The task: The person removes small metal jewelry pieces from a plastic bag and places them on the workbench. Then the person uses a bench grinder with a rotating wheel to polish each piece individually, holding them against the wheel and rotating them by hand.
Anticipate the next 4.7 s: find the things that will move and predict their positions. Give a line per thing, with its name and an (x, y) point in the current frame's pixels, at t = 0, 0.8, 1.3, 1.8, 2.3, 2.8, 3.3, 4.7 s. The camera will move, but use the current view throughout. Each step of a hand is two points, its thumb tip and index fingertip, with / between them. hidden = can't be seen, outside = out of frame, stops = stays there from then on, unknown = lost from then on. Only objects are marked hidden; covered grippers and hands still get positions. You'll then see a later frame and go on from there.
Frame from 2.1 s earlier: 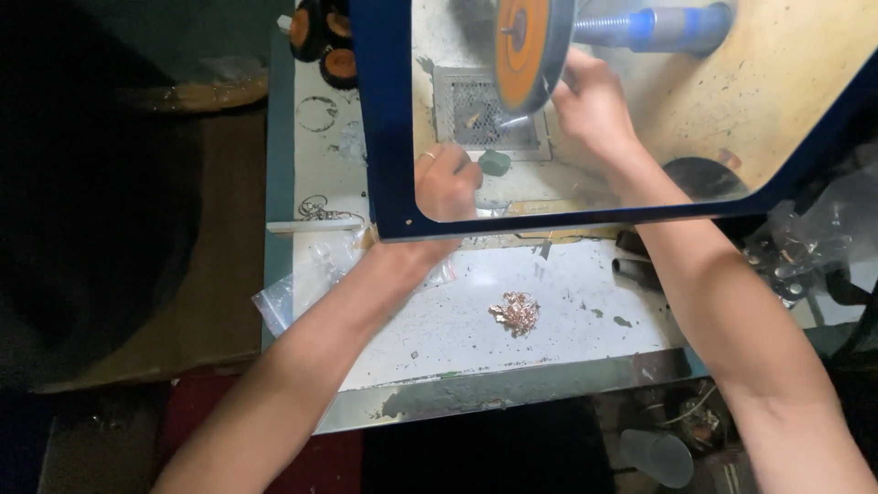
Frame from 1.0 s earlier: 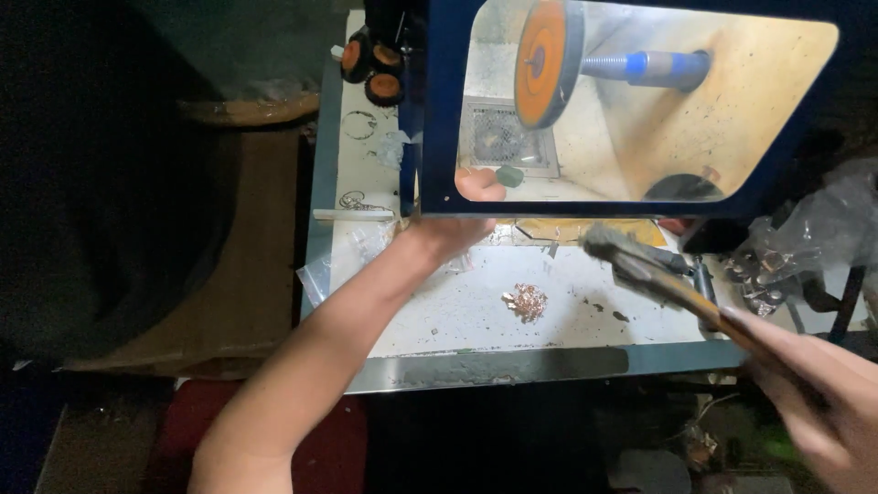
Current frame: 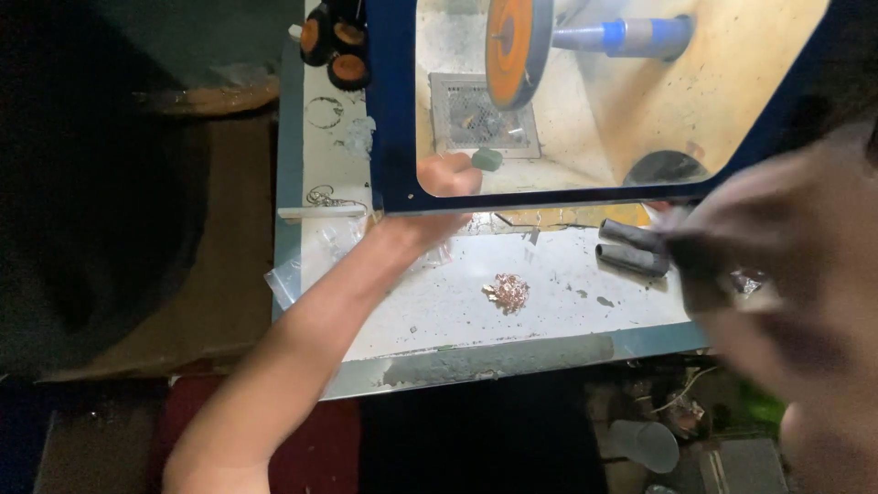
green polishing compound block: (486, 161) (481, 157) (510, 130) (522, 123) (530, 119) (501, 151) (495, 167) hidden
left hand: (450, 173)/(457, 203) (457, 153)/(459, 188) (460, 151)/(471, 181) (455, 152)/(463, 184) (448, 149)/(470, 167) (468, 171)/(477, 199) (498, 270)/(492, 264) (475, 166)/(477, 157)

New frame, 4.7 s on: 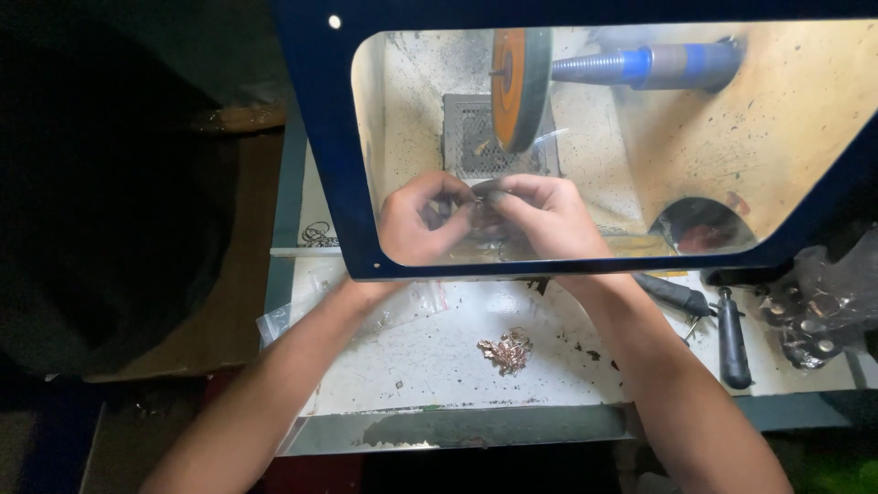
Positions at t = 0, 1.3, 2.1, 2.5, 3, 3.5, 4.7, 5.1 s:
small metal jewelry piece: (479, 200) (480, 176) (504, 162) (504, 159) (499, 157) (495, 154) (507, 163) (505, 161)
left hand: (472, 208)/(474, 197) (474, 182)/(476, 167) (499, 161)/(498, 150) (497, 157)/(497, 147) (499, 154)/(494, 145) (492, 155)/(491, 147) (498, 164)/(485, 127) (496, 160)/(485, 122)
right hand: (484, 203)/(468, 188) (485, 187)/(482, 174) (502, 165)/(501, 154) (506, 158)/(505, 153) (499, 156)/(500, 157) (496, 152)/(498, 158) (504, 165)/(507, 158) (504, 158)/(508, 158)

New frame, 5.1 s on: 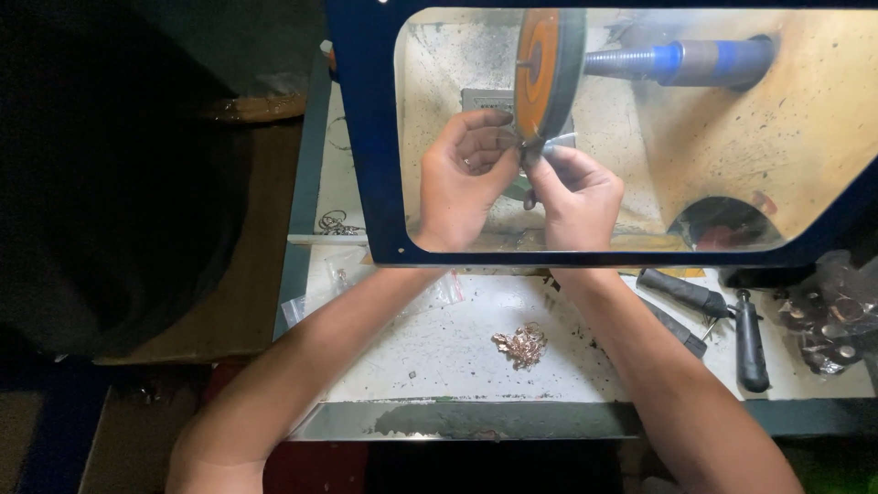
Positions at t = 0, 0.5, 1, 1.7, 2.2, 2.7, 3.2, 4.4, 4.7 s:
left hand: (516, 150)/(507, 112) (521, 161)/(520, 139) (516, 161)/(516, 143) (516, 154)/(500, 132) (520, 150)/(503, 129) (520, 146)/(498, 123) (514, 155)/(501, 131) (521, 147)/(486, 117) (523, 143)/(486, 121)
right hand: (525, 150)/(528, 150) (521, 162)/(527, 153) (515, 167)/(524, 151) (511, 164)/(519, 151) (525, 154)/(523, 148) (525, 152)/(519, 153) (521, 155)/(519, 156) (528, 148)/(526, 158) (530, 147)/(530, 159)

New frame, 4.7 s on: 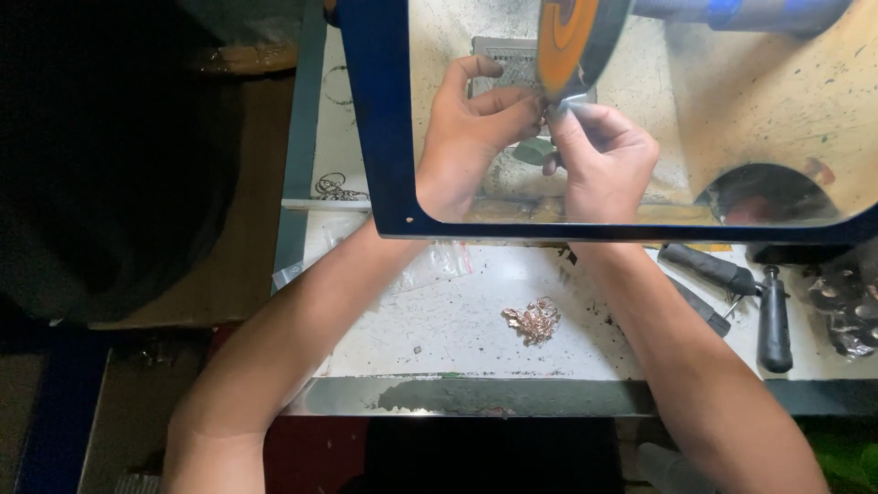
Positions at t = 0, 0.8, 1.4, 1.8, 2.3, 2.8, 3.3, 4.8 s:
left hand: (545, 98)/(502, 72) (552, 122)/(537, 68) (547, 100)/(504, 64) (547, 99)/(506, 62) (542, 124)/(549, 49) (547, 109)/(506, 42) (541, 114)/(505, 36) (543, 96)/(500, 56)
right hand: (551, 104)/(549, 118) (563, 121)/(565, 122) (548, 104)/(541, 114) (551, 101)/(535, 119) (556, 126)/(558, 122) (554, 102)/(541, 116) (546, 100)/(535, 109) (542, 106)/(531, 107)

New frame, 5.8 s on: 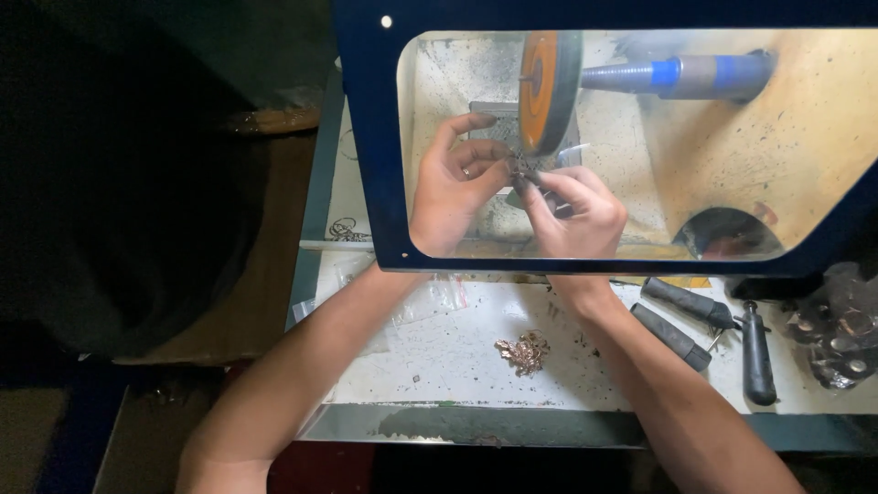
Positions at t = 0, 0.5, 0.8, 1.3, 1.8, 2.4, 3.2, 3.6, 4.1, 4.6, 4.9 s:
left hand: (512, 167)/(492, 118) (512, 164)/(504, 132) (525, 166)/(513, 126) (527, 162)/(505, 126) (523, 174)/(507, 116) (527, 162)/(497, 123) (519, 159)/(492, 121) (529, 168)/(518, 132) (521, 166)/(495, 116) (517, 162)/(496, 110) (524, 166)/(525, 143)
right hand: (527, 177)/(526, 173) (523, 180)/(524, 169) (532, 166)/(535, 161) (523, 159)/(535, 158) (536, 168)/(535, 167) (530, 164)/(528, 161) (524, 156)/(523, 164) (539, 168)/(541, 166) (537, 166)/(537, 159) (527, 160)/(531, 159) (533, 165)/(537, 163)

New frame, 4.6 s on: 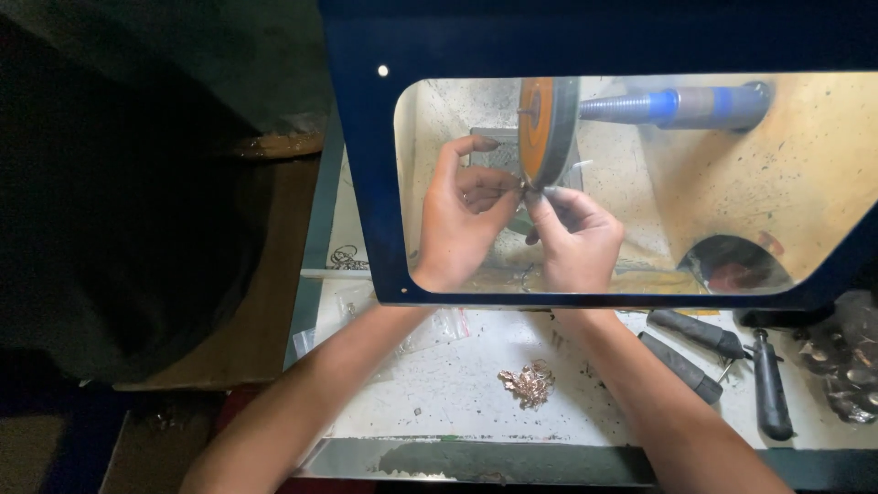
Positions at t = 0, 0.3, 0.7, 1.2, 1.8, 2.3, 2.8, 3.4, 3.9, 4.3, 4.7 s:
left hand: (517, 191)/(495, 140) (525, 194)/(525, 172) (517, 194)/(512, 174) (536, 196)/(533, 183) (532, 187)/(537, 184) (529, 185)/(534, 182) (525, 203)/(517, 166) (525, 190)/(505, 150) (520, 198)/(514, 146) (522, 203)/(512, 140) (527, 203)/(507, 148)
right hand: (527, 188)/(532, 186) (534, 193)/(537, 191) (547, 203)/(542, 193) (532, 205)/(535, 202) (533, 186)/(536, 188) (530, 186)/(533, 186) (546, 194)/(543, 193) (530, 190)/(530, 187) (532, 198)/(534, 195) (554, 203)/(550, 193) (535, 212)/(539, 204)

